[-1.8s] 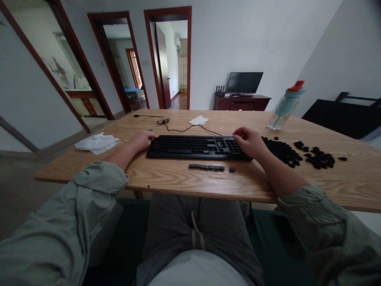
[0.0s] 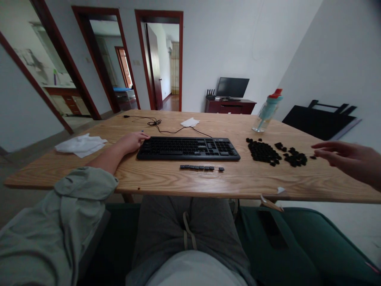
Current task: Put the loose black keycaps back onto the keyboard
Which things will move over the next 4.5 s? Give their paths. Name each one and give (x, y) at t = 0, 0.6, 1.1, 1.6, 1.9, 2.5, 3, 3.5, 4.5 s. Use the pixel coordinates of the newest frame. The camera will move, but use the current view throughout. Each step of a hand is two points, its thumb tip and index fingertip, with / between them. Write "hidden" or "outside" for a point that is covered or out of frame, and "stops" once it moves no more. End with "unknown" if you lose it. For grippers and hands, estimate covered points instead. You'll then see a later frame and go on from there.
black keycap: hidden (308, 164) (303, 164) (266, 147) (219, 141) (217, 146) (215, 146) (210, 143) (213, 168)
left hand: (144, 142)/(151, 139) (140, 138)/(146, 134) (140, 136)/(145, 133) (179, 139)/(181, 137) (215, 147)/(225, 139) (216, 148)/(220, 145) (213, 150)/(220, 145) (211, 145)/(210, 138) (191, 141)/(193, 134)
right hand: (312, 154)/(311, 152) (308, 166)/(303, 163) (301, 165)/(302, 163) (267, 147)/(267, 147) (220, 142)/(220, 142) (217, 146)/(218, 148) (214, 146)/(216, 146) (212, 149)/(209, 145) (218, 171)/(213, 164)

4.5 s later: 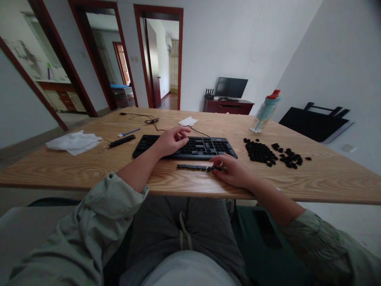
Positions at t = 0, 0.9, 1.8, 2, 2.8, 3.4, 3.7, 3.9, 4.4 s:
right hand: (215, 171)/(210, 164) (216, 172)/(211, 166) (215, 174)/(207, 171) (214, 173)/(206, 173) (209, 178)/(207, 177) (207, 172)/(205, 172) (207, 173)/(204, 172) (205, 171)/(205, 171) (206, 170)/(205, 169)

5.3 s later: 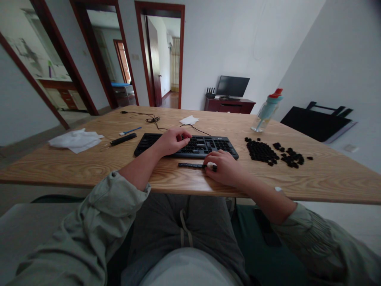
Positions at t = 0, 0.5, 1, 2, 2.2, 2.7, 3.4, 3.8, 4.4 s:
black keycap: hidden hidden hidden hidden hidden (294, 166) (292, 165) (292, 156) (250, 158)
left hand: (189, 141)/(190, 139) (188, 141)/(190, 138) (188, 140)/(190, 139) (156, 225)/(164, 218) (150, 228)/(149, 211) (147, 228)/(144, 215) stops
right hand: (207, 168)/(204, 167) (218, 173)/(212, 172) (212, 170)/(209, 169) (300, 158)/(299, 157) (305, 172)/(306, 171) (306, 165)/(302, 161) (293, 166)/(294, 164) (292, 158)/(288, 159) (251, 155)/(246, 156)

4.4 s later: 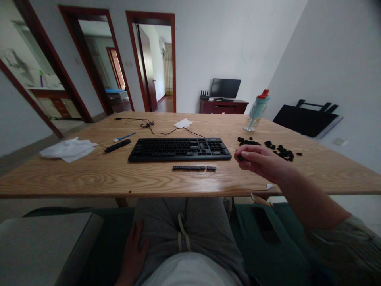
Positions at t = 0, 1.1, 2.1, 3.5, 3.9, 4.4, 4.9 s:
black keycap: (240, 157) (225, 169) (220, 169) stops
black keycap: hidden hidden hidden (277, 153) (245, 163) (238, 164) (259, 167)
right hand: (241, 155)/(236, 156) (228, 172)/(226, 171) (255, 168)/(252, 167) (277, 156)/(277, 155) (246, 163)/(241, 159) (239, 164)/(233, 158) (257, 168)/(257, 169)

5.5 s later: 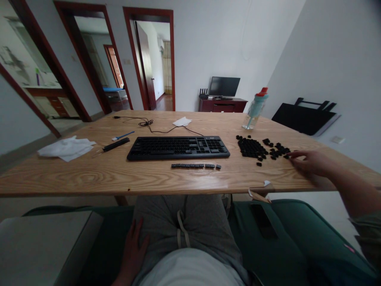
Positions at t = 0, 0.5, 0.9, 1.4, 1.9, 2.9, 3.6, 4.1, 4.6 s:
black keycap: hidden hidden (289, 151) (292, 150) (297, 153) hidden (296, 157) stops
black keycap: hidden hidden hidden hidden hidden (282, 143) (235, 152) (246, 169) (259, 170)
right hand: (293, 160)/(290, 158) (289, 155)/(290, 156) (291, 151)/(292, 152) (296, 148)/(289, 151) (298, 152)/(298, 154) (283, 143)/(280, 141) (235, 154)/(233, 149) (246, 173)/(244, 170) (294, 148)/(291, 146)

